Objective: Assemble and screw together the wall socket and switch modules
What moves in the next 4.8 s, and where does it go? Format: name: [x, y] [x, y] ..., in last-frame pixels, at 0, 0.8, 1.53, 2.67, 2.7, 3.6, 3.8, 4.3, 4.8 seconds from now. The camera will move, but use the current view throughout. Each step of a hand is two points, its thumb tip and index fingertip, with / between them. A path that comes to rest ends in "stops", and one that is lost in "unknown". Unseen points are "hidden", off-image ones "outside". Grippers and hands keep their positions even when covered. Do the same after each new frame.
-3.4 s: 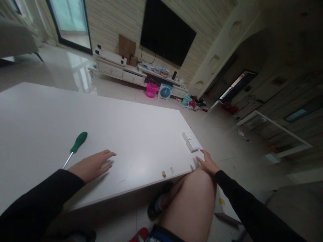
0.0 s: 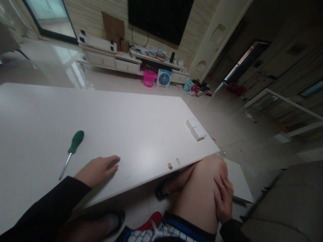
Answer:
wall socket module with box: [193, 125] [193, 125] [193, 125] [192, 125] [192, 124] [119, 136] [119, 139] [120, 140] [118, 142]
white socket cover frame: [194, 123] [194, 123] [194, 123] [193, 123] [193, 123] [117, 134] [117, 137] stops
left hand: [118, 166]/[119, 162] [118, 166]/[119, 162] [118, 166]/[119, 161] [119, 168]/[123, 165] [120, 168]/[123, 165] [120, 145]/[110, 133] [118, 146]/[108, 135] [117, 148]/[109, 137] [117, 149]/[105, 138]

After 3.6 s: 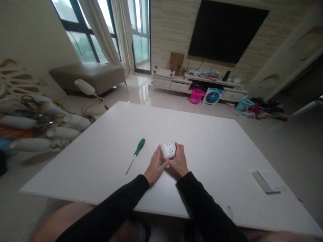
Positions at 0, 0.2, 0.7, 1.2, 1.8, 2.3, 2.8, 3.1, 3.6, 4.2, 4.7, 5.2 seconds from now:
green-handled screwdriver: [137, 153] [137, 153] [137, 153] [137, 153] [139, 148] [161, 133] [171, 130] [175, 126] [175, 124] [177, 129] stops
wall socket module with box: [168, 151] [167, 153] [167, 154] [166, 156] [165, 156] [167, 156] [167, 155] [166, 155] [168, 149] stops
white socket cover frame: [168, 149] [167, 152] [168, 153] [166, 153] [184, 145] [185, 143] stops
left hand: [168, 161]/[161, 146] [165, 160]/[160, 147] [164, 162]/[160, 149] [164, 163]/[157, 149] [142, 149]/[139, 150] [164, 133]/[161, 135] [177, 130]/[169, 129] [175, 123]/[177, 124] [176, 122]/[178, 122] [178, 132]/[181, 130] stops
right hand: [164, 157]/[173, 143] [165, 161]/[173, 146] [167, 162]/[172, 145] [168, 162]/[172, 145] [184, 150]/[191, 143] [172, 147]/[171, 147] [179, 142]/[178, 141] [169, 166]/[172, 146] [170, 159]/[174, 143] stops

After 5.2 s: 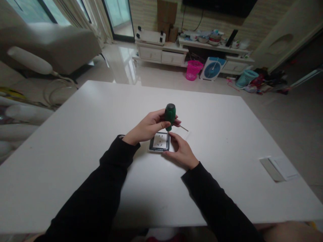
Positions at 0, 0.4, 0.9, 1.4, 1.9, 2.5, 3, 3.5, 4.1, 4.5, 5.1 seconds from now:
left hand: [174, 124]/[177, 118] [176, 127]/[172, 121] [179, 126]/[174, 120] [180, 124]/[172, 119] [179, 122]/[174, 111] [178, 122]/[171, 109] [180, 123]/[174, 109] [181, 126]/[177, 112] [176, 118]/[178, 115] [176, 121]/[176, 111] [178, 122]/[178, 115]

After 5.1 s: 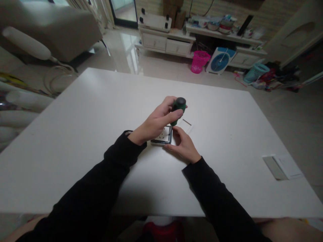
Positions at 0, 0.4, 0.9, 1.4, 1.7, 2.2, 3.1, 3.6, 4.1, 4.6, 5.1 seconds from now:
green-handled screwdriver: [177, 114] [176, 113] [175, 111] [173, 110] [172, 109] [159, 92] [159, 120] [161, 120] [161, 119] [161, 119] [166, 121]
wall socket module with box: [161, 136] [162, 135] [162, 136] [162, 136] [162, 135] [161, 135] [154, 143] stops
left hand: [184, 113]/[183, 106] [182, 111]/[182, 104] [183, 113]/[182, 104] [181, 112]/[180, 100] [180, 116]/[180, 96] [172, 97]/[165, 79] [170, 125]/[165, 119] [170, 123]/[167, 118] [169, 122]/[169, 117] [171, 123]/[169, 118] [166, 139]/[168, 124]
right hand: [165, 145]/[169, 127] [165, 146]/[169, 126] [165, 146]/[169, 126] [165, 146]/[169, 126] [165, 145]/[169, 126] [165, 146]/[168, 131] [173, 133]/[172, 135] [175, 133]/[173, 135] [174, 133]/[170, 133] [175, 134]/[169, 132] [178, 135]/[178, 137]

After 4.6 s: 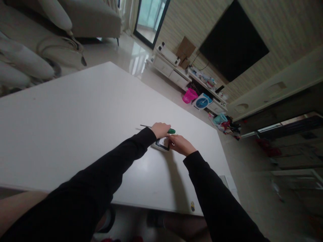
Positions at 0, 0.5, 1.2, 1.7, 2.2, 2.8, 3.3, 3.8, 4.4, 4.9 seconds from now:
green-handled screwdriver: [163, 129] [167, 131] [168, 133] [168, 132] [168, 133] [168, 132] [168, 133] [167, 133] [172, 118] [176, 119]
wall socket module with box: [161, 143] [161, 143] [161, 143] [161, 143] [161, 143] [161, 143] [161, 143] [161, 143] [168, 142] [171, 141]
small metal screw: hidden hidden hidden hidden hidden hidden [174, 142] [176, 152] hidden hidden
left hand: [170, 135]/[168, 130] [165, 146]/[167, 135] [164, 146]/[167, 136] [165, 146]/[168, 136] [164, 146]/[167, 136] [164, 146]/[168, 136] [164, 146]/[168, 137] [166, 146]/[166, 137] [184, 115]/[178, 117] [184, 107]/[181, 115]
right hand: [171, 144]/[166, 141] [173, 145]/[172, 147] [175, 147]/[173, 149] [174, 147]/[174, 147] [172, 146]/[172, 147] [173, 147]/[172, 148] [178, 146]/[176, 145] [176, 153]/[177, 155] [159, 150]/[166, 139] [161, 152]/[166, 139]

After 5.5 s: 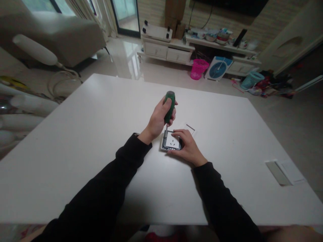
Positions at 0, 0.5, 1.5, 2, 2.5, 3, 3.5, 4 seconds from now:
green-handled screwdriver: [169, 112] [170, 114] [176, 117] [179, 120] [173, 115] [173, 116] [177, 119] [176, 116]
left hand: [172, 94]/[175, 104] [172, 97]/[177, 108] [180, 104]/[185, 109] [185, 116]/[180, 113] [188, 115]/[182, 108] [187, 113]/[181, 107] [190, 117]/[184, 110] [188, 113]/[185, 109]

